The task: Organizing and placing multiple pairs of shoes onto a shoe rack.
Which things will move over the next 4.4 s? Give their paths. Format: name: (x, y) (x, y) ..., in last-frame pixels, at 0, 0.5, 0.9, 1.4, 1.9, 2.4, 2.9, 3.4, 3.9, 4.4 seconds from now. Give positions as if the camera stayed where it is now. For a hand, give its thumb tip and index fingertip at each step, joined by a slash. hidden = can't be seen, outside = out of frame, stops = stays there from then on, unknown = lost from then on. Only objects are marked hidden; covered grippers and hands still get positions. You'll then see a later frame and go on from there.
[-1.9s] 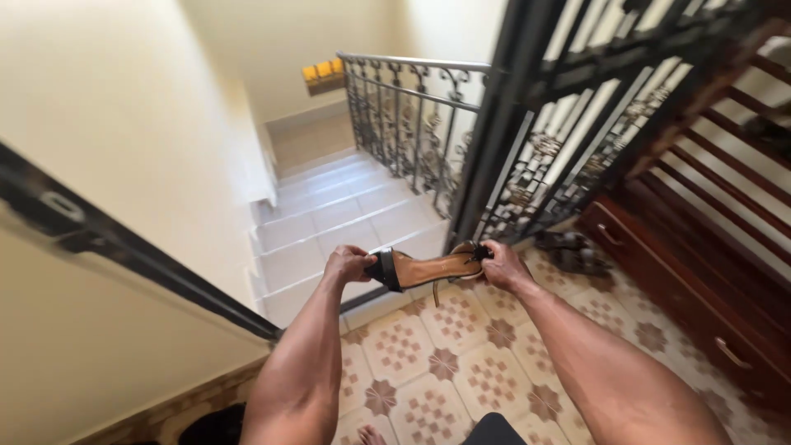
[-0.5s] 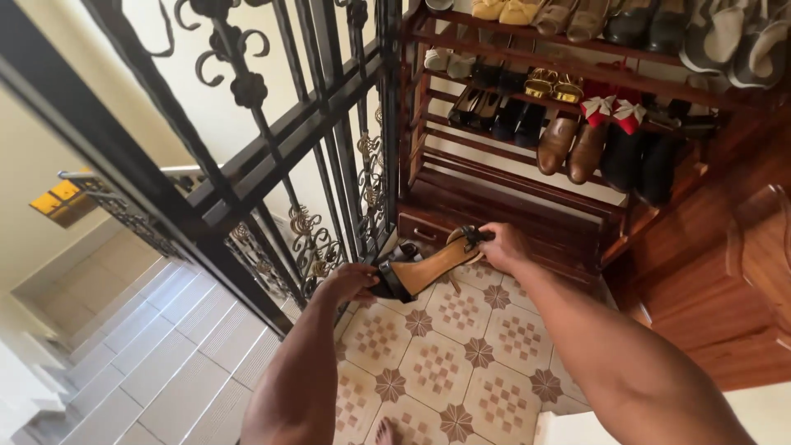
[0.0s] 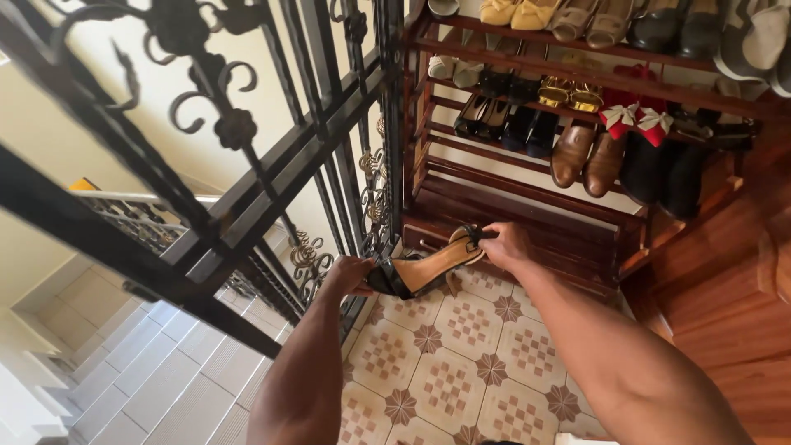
black heeled sandal with tan insole: (428, 265) (448, 208) (461, 170) (436, 147) (420, 124) (419, 102) (419, 88) (413, 95) (418, 87) (420, 84)
left hand: (373, 258)/(376, 267) (404, 225)/(402, 222) (425, 195)/(422, 193) (408, 174)/(405, 172) (397, 153)/(393, 151) (398, 130)/(394, 130) (402, 111)/(399, 112) (399, 114)/(395, 114) (408, 100)/(403, 100) (407, 97)/(400, 97)
right hand: (479, 242)/(479, 234) (495, 173)/(493, 166) (497, 139)/(499, 129) (463, 114)/(463, 106) (445, 93)/(442, 89) (438, 77)/(440, 73) (430, 58)/(433, 55) (427, 64)/(426, 61) (431, 72)/(433, 67) (430, 84)/(432, 76)

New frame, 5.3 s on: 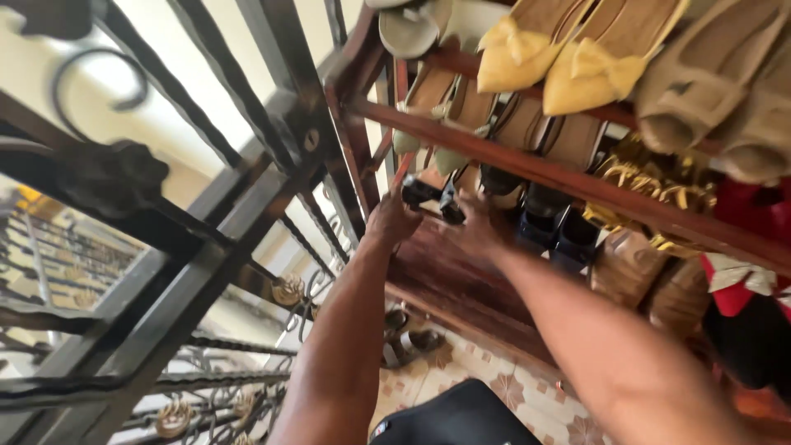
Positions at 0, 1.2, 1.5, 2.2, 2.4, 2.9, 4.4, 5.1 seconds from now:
left hand: (421, 217)/(397, 183) (278, 427)/(222, 401) outside outside outside outside outside outside
right hand: (440, 231)/(457, 193) (368, 395)/(371, 332) outside/(261, 433) outside outside outside outside outside

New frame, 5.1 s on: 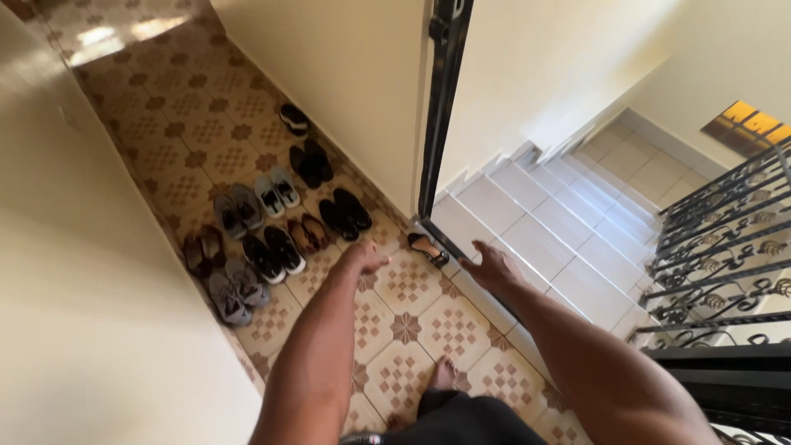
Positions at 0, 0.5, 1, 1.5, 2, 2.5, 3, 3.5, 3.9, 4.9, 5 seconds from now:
black heeled sandal with tan insole: (426, 248) (426, 248) (426, 248) (426, 248) (426, 248) (426, 248) (404, 231) (411, 254) (421, 264) (487, 319) (495, 335)
left hand: (392, 255)/(374, 243) (392, 241)/(374, 229) (381, 230)/(370, 221) (385, 203)/(380, 193) (388, 212)/(382, 200) (382, 213)/(373, 200) (393, 210)/(384, 197) (395, 218)/(389, 208) (396, 226)/(398, 222) (457, 256)/(459, 257) (466, 272)/(468, 271)
right hand: (459, 258)/(475, 238) (451, 239)/(465, 223) (427, 226)/(446, 217) (435, 215)/(452, 216) (439, 220)/(447, 223) (429, 214)/(435, 215) (415, 212)/(430, 210) (433, 233)/(435, 226) (448, 231)/(454, 231) (521, 340)/(528, 342) (529, 371)/(537, 373)

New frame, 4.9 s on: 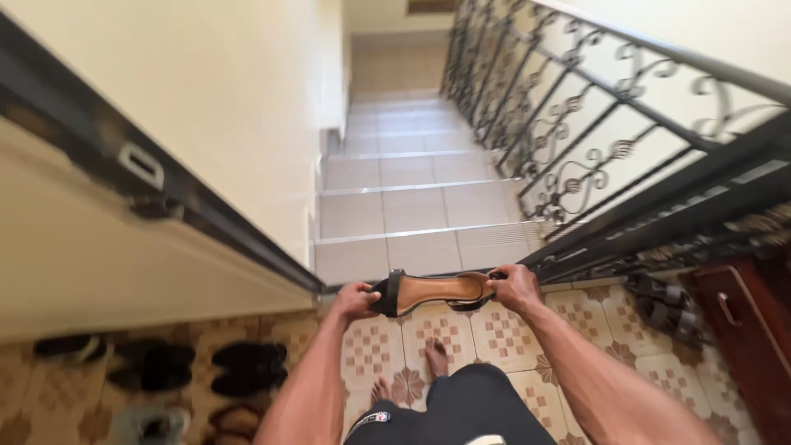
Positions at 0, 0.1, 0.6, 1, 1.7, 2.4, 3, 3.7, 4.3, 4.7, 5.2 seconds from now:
black heeled sandal with tan insole: (433, 290) (449, 291) (496, 288) (544, 272) (646, 276) (697, 268) (767, 233) (774, 186) (753, 173) (759, 168) (773, 158)
left hand: (377, 293)/(377, 290) (399, 293)/(397, 290) (464, 268)/(466, 265) (526, 247)/(524, 244) (652, 240)/(650, 238) (702, 219)/(699, 221) (783, 203)/(782, 198) outside outside outside outside
right hand: (487, 281)/(489, 276) (515, 290)/(518, 284) (600, 298)/(602, 300) (669, 288)/(669, 288) outside outside outside outside outside outside outside

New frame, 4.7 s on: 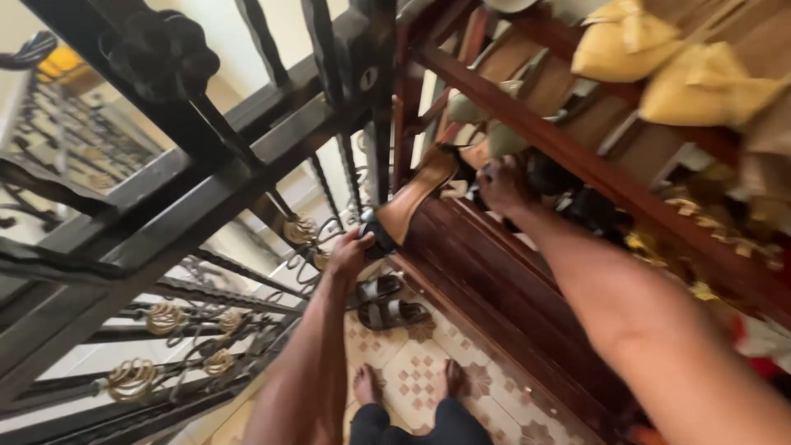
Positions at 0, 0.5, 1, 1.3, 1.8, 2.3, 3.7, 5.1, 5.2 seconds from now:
black heeled sandal with tan insole: (475, 156) (481, 152) (471, 152) (463, 141) (478, 138) (465, 127) hidden (437, 203) (437, 203)
black heeled sandal with tan insole: (412, 198) (416, 180) (417, 157) (417, 141) (448, 116) (444, 98) (450, 98) (403, 166) (403, 166)
left hand: (372, 235)/(378, 228) (382, 216)/(387, 209) (384, 188)/(385, 184) (387, 183)/(387, 174) (416, 141)/(406, 136) (426, 110)/(416, 114) (452, 134)/(449, 106) (365, 305)/(353, 264) (363, 313)/(349, 270)
right hand: (475, 176)/(487, 157) (477, 154)/(457, 146) (465, 153)/(472, 135) (459, 151)/(469, 135) (470, 155)/(467, 134) (452, 131)/(471, 110) (453, 118)/(464, 89) (463, 295)/(479, 254) (455, 297)/(469, 255)

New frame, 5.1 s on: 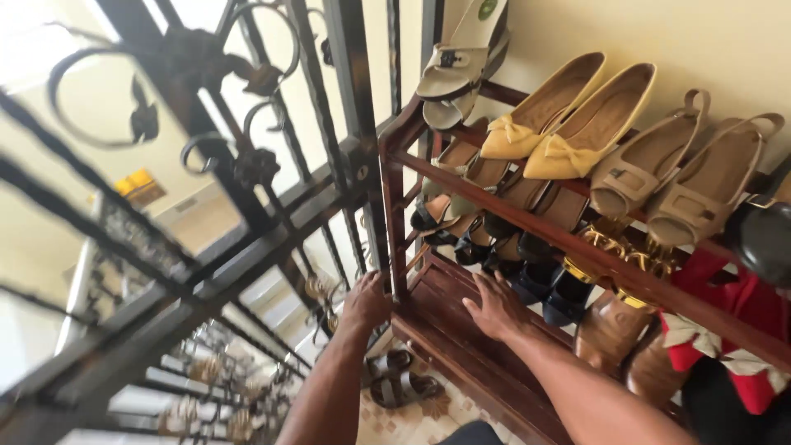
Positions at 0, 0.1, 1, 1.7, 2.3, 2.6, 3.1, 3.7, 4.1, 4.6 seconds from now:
left hand: (394, 299)/(387, 270) (393, 302)/(384, 273) (254, 424)/(232, 407) outside outside outside outside outside outside outside
right hand: (467, 299)/(480, 271) (461, 300)/(472, 270) (367, 353)/(368, 315) outside/(145, 428) outside outside outside outside outside outside

